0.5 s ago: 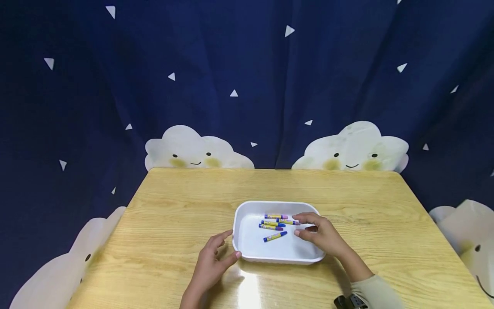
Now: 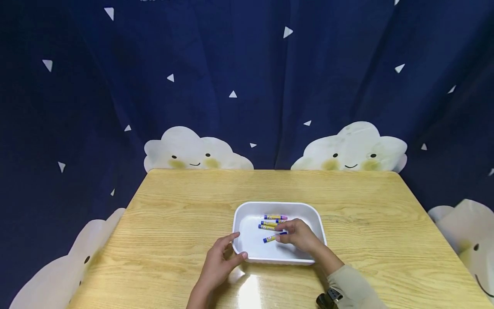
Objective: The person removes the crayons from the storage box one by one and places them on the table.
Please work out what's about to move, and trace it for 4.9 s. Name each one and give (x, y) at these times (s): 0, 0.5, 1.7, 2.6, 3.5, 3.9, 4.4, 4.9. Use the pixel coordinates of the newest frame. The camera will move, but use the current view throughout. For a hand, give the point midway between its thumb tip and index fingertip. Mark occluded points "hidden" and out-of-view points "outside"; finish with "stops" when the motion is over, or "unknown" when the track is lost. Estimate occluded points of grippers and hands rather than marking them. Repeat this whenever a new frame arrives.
dark blue crayon with yellow wrapper: (274, 238) (275, 237) (286, 227) (323, 214) (337, 209) stops
right hand: (278, 234) (280, 236) (290, 228) (330, 213) (342, 208) (339, 207) (341, 201) (332, 203)

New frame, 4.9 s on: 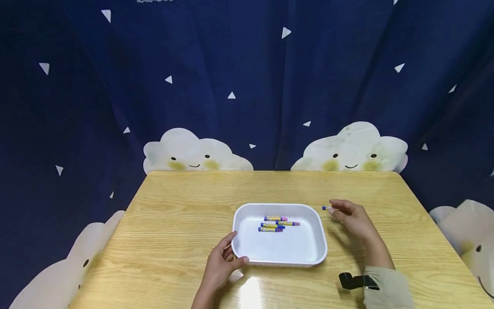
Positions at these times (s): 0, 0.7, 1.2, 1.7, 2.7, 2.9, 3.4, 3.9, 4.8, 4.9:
mauve crayon with yellow wrapper: (289, 223) (289, 223) (289, 223) (289, 223) (280, 224) (276, 221) (283, 220) (307, 219) (341, 218) (341, 218)
right hand: (332, 204) (305, 210) (290, 212) (289, 218) (288, 228) (284, 224) (291, 220) (316, 218) (348, 219) (349, 218)

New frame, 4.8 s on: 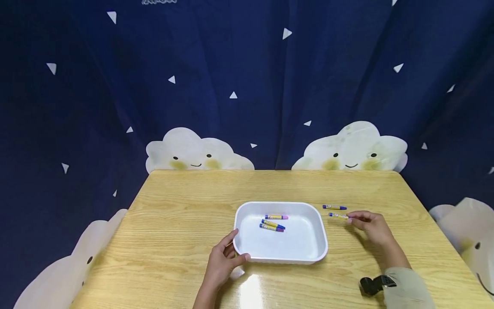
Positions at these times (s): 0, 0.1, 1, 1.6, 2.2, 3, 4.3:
right hand: (349, 217) (349, 216) (344, 215) (345, 213) (339, 211) (312, 210) (280, 221)

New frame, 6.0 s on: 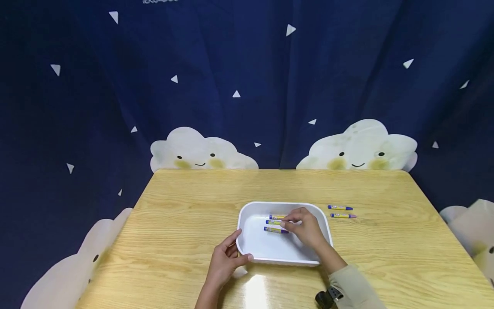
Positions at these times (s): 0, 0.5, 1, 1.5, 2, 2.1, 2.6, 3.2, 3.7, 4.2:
blue crayon with yellow wrapper: (278, 222) (295, 227) (325, 223) (347, 226) (345, 225) stops
right hand: (284, 224) (303, 226) (334, 221) (355, 224) (351, 223) (351, 223) (350, 224) (349, 220) (338, 211) (315, 211)

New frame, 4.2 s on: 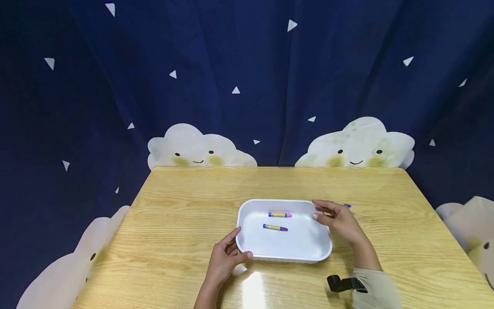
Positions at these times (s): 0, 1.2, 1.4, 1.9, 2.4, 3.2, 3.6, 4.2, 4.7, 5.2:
pink crayon with yellow wrapper: (280, 215) (280, 214) (280, 218) (280, 219) (277, 222) (295, 225) (316, 228) (347, 231) stops
right hand: (314, 208) (287, 217) (288, 217) (285, 219) (283, 222) (301, 225) (324, 226) (354, 229) (355, 232) (353, 223)

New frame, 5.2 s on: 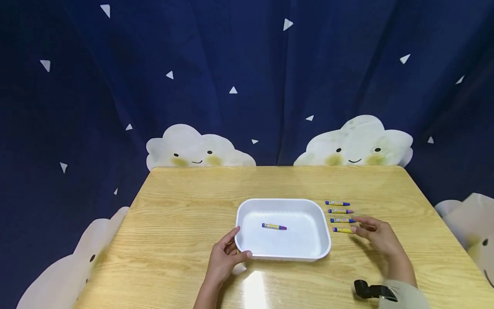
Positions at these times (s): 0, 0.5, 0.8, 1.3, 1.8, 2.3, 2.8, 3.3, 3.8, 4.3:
purple crayon with yellow wrapper: (274, 227) (274, 227) (274, 227) (274, 227) (274, 227) (272, 227) (270, 223) (278, 230) (293, 234) (325, 235)
right hand: (351, 222) (331, 214) (315, 212) (291, 210) (274, 221) (276, 226) (275, 225) (285, 230) (300, 234) (333, 235)

